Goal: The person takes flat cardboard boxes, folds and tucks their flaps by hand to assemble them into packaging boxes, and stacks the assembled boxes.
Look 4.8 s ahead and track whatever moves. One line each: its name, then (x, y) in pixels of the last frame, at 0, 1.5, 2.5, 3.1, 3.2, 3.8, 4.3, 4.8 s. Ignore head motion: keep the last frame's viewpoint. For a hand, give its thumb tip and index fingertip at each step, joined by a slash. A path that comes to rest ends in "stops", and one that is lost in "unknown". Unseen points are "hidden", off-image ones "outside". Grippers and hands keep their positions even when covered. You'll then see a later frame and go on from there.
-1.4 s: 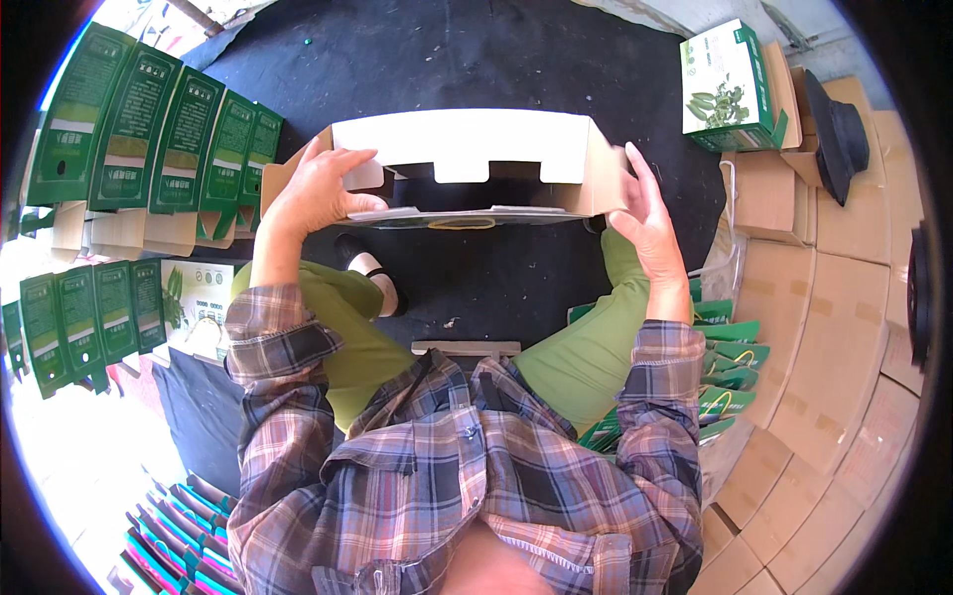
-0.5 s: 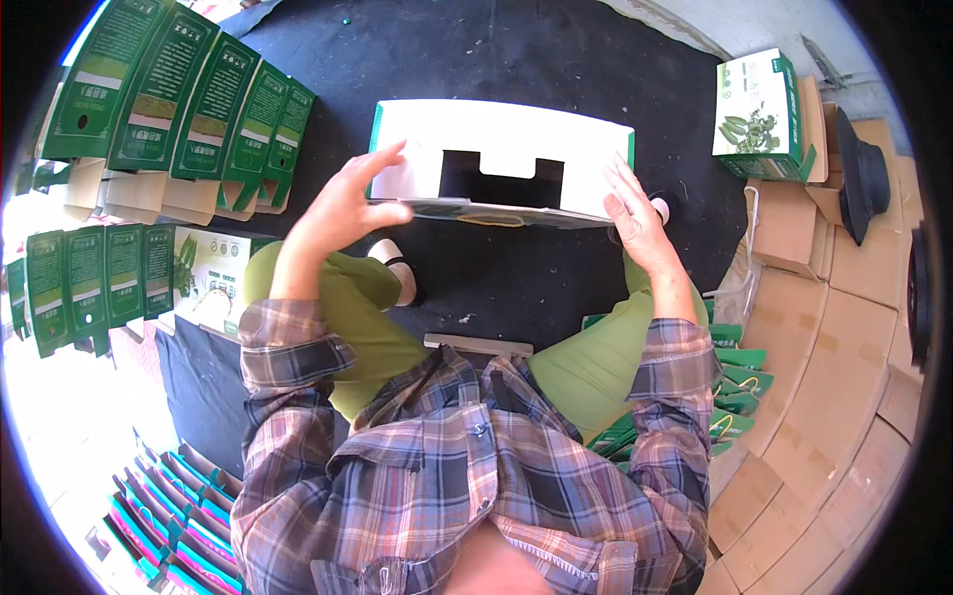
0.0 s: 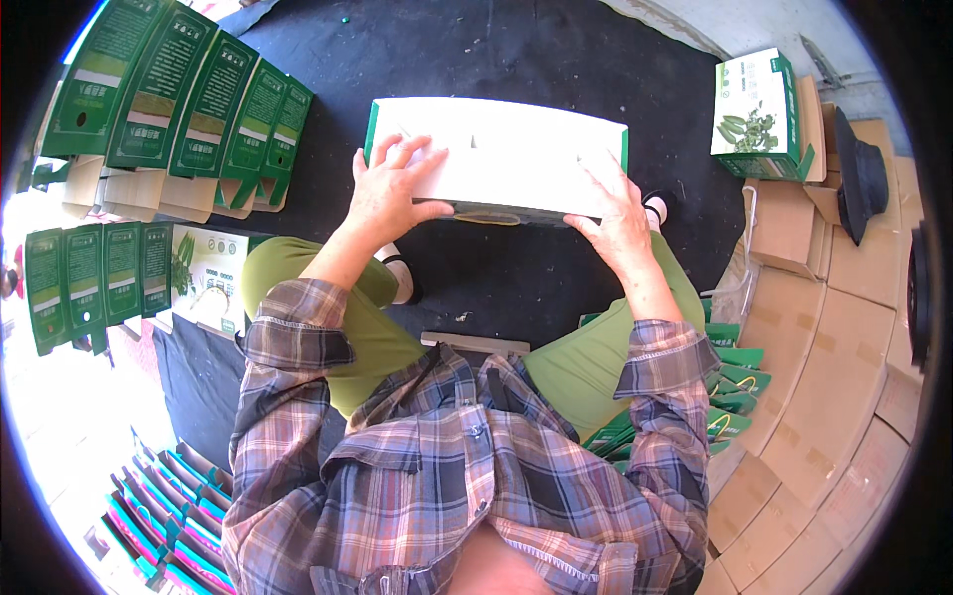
green and white cardboard gift box: (497, 164) (497, 220) (491, 183) stops
left hand: (434, 192)/(442, 147) (379, 167)/(381, 163) (377, 171)/(377, 164) (395, 189)/(390, 160) (399, 202)/(393, 164) (409, 191)/(412, 159) (419, 220)/(433, 169) (421, 221)/(433, 172)
right hand: (574, 217)/(582, 162) (619, 189)/(599, 201) (605, 217)/(599, 204) (601, 191)/(595, 181) (606, 185)/(597, 182) (569, 242)/(577, 188) stops

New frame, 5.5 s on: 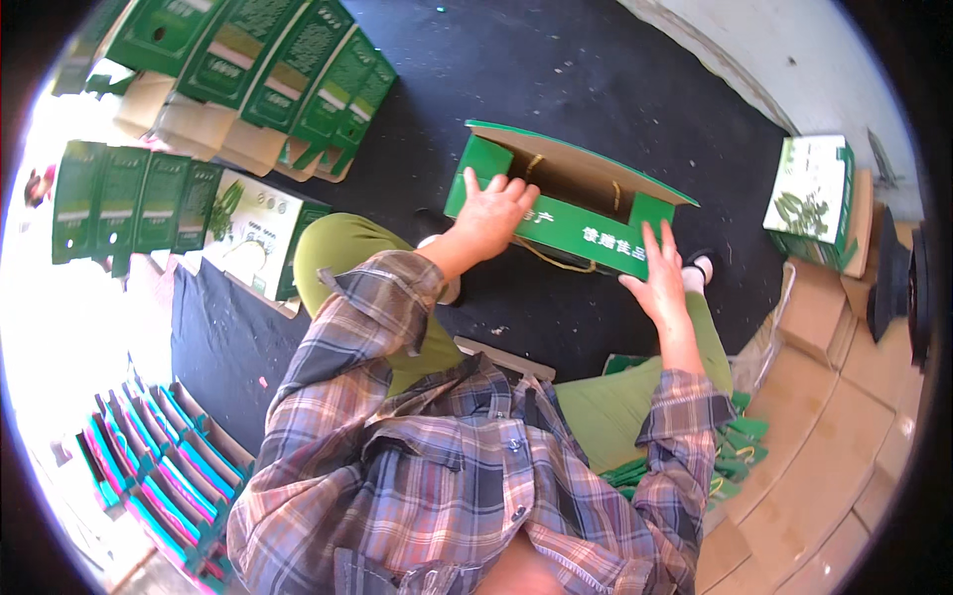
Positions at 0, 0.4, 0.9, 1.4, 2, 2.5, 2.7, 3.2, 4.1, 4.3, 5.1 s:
green and white cardboard gift box: (566, 204) (590, 144) (166, 190) (177, 295) (211, 250) (221, 236) stops
green and white cardboard gift box: hidden hidden hidden hidden hidden hidden hidden (651, 524) (634, 512) (636, 527) (797, 370)
left hand: (509, 228)/(532, 184) (510, 198)/(508, 130) (223, 280)/(211, 236) (226, 337)/(235, 319) (223, 284)/(234, 277) (223, 280)/(219, 269) (222, 270)/(210, 268) (265, 161)/(261, 136) (453, 179)/(466, 166) (466, 189)/(479, 179) (450, 180)/(463, 166)
right hand: (629, 275)/(649, 221) (743, 228)/(745, 214) (696, 205)/(700, 192) (706, 219)/(709, 209) (757, 319)/(759, 310) (685, 381)/(685, 375) (688, 392)/(691, 383) (673, 478)/(671, 475) (587, 512)/(582, 503) (605, 533)/(602, 528) (777, 428)/(785, 410)

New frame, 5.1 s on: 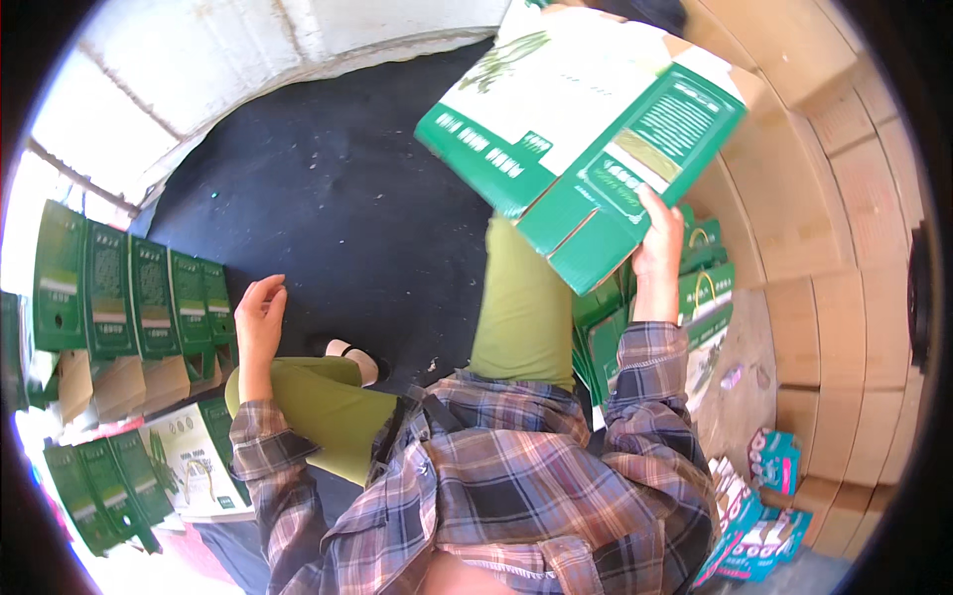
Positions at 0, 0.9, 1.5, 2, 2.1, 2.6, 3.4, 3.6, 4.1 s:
green and white cardboard gift box: (584, 137) (321, 206) (342, 208) (353, 212) (352, 214) (317, 218) (334, 221) (338, 225) (334, 239)
left hand: (280, 288)/(281, 273) (232, 260)/(226, 247) (244, 256)/(250, 249) (280, 278)/(279, 265) (286, 279)/(288, 269) (224, 277)/(228, 271) (298, 280)/(276, 248) (315, 291)/(287, 256) (235, 269)/(212, 252)
right hand: (645, 184)/(641, 170) (469, 133)/(486, 99) (464, 140)/(501, 110) (433, 163)/(484, 109) (441, 159)/(485, 108) (470, 165)/(459, 125) (472, 171)/(463, 137) (466, 171)/(463, 137) (435, 198)/(429, 178)

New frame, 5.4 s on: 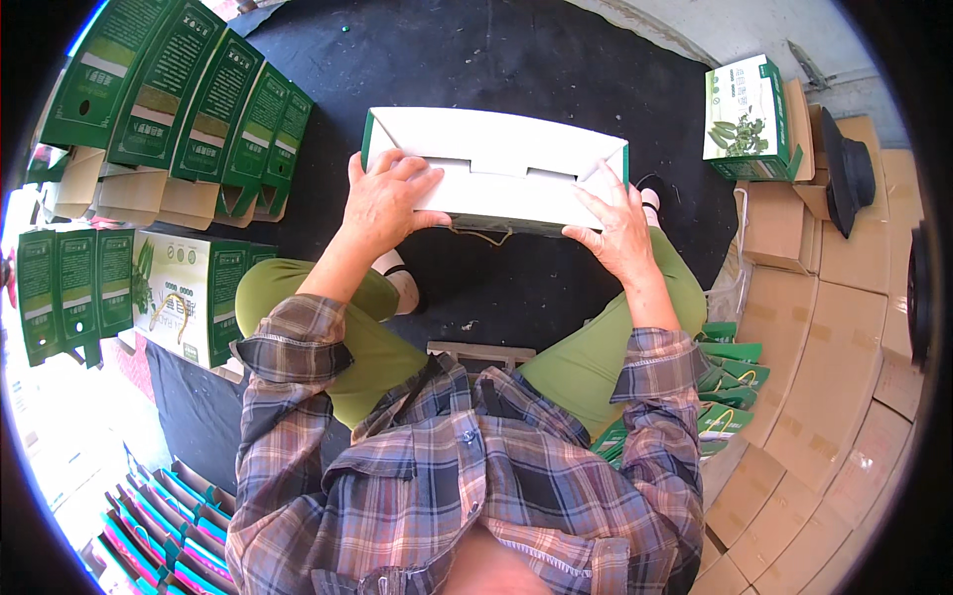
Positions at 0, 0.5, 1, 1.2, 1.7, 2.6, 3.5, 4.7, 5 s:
green and white cardboard gift box: (494, 171) (494, 244) (494, 186) (504, 169) (491, 182) stops
left hand: (445, 218)/(436, 169) (352, 133)/(358, 143) (378, 160)/(363, 146) (354, 146)/(374, 152) (355, 159)/(370, 166) (381, 217)/(372, 135) (410, 218)/(394, 120) (398, 204)/(411, 166) (413, 226)/(430, 171)
right hand: (562, 228)/(581, 187) (623, 187)/(603, 202) (639, 177)/(616, 180) (637, 180)/(615, 186) (600, 213)/(594, 209) (601, 221)/(615, 167) (569, 200)/(584, 143) (566, 237)/(568, 187) (569, 235)/(566, 186)

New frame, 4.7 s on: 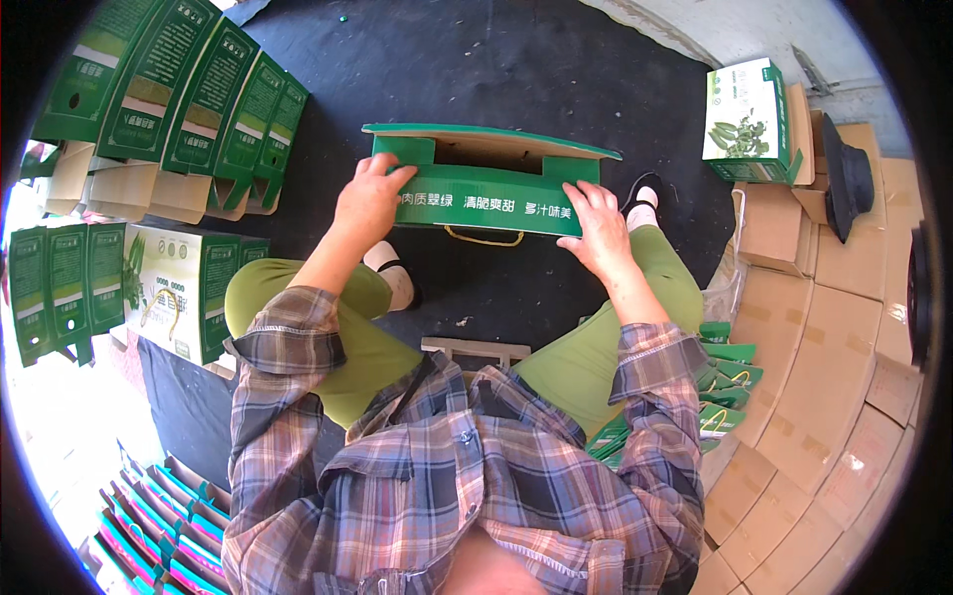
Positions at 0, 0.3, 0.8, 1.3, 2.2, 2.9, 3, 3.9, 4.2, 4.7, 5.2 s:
green and white cardboard gift box: (488, 184) (489, 183) (490, 179) (488, 175) (123, 239) (157, 312) (158, 305) (146, 302) stops
green and white cardboard gift box: hidden hidden hidden hidden hidden hidden hidden hidden hidden (672, 469) (646, 464)
left hand: (395, 198)/(409, 159) (410, 220)/(428, 165) (413, 202)/(438, 162) (428, 211)/(443, 165) (98, 382)/(93, 344) (151, 383)/(157, 364) (150, 374)/(156, 355) (129, 348)/(109, 358) (148, 257)/(126, 245) (401, 196)/(414, 165) (395, 192)/(406, 163)
right hand: (566, 234)/(569, 184) (568, 233)/(566, 183) (569, 233)/(565, 181) (581, 213)/(598, 163) (660, 168)/(658, 157) (655, 179)/(653, 166) (666, 187)/(666, 174) (682, 223)/(683, 209) (673, 237)/(678, 224) (714, 398)/(717, 393) (601, 456)/(592, 452)

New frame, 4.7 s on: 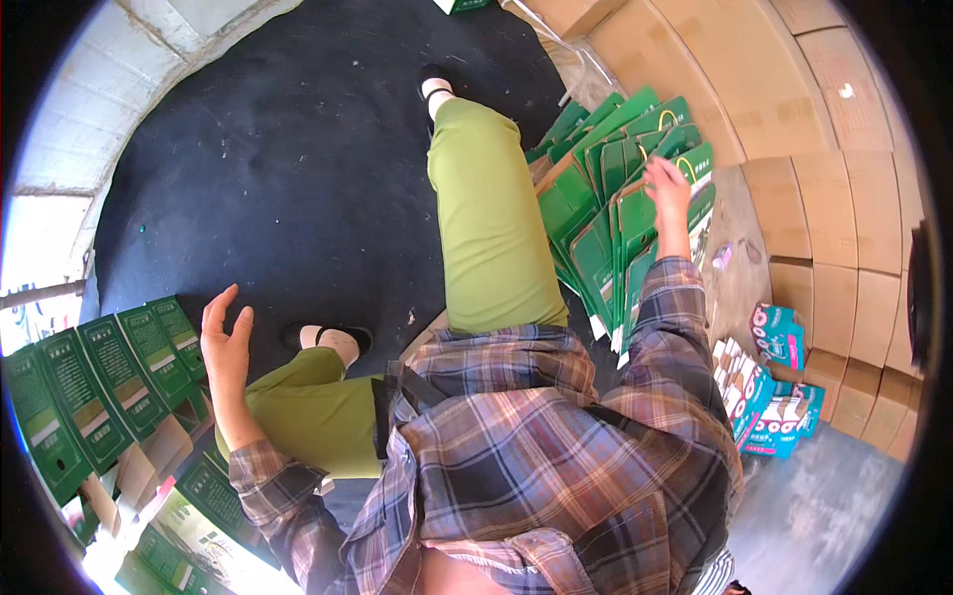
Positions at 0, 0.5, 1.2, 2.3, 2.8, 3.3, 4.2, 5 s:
green and white cardboard gift box: (688, 250) (673, 264) (673, 259) (437, 26) (221, 204) (211, 229) (206, 215) (212, 231)
left hand: (244, 308)/(232, 282) (246, 307)/(234, 282) (253, 310)/(242, 285) (215, 291)/(202, 273) (150, 322)/(148, 324) (158, 313)/(154, 306) (187, 304)/(173, 290) (207, 282)/(166, 257)
right hand: (653, 159)/(654, 152) (634, 294)/(624, 298) (651, 291)/(647, 285) (568, 96)/(557, 74) (403, 158)/(374, 154) (377, 78)/(382, 57) (384, 83)/(371, 31) (367, 90)/(338, 47)

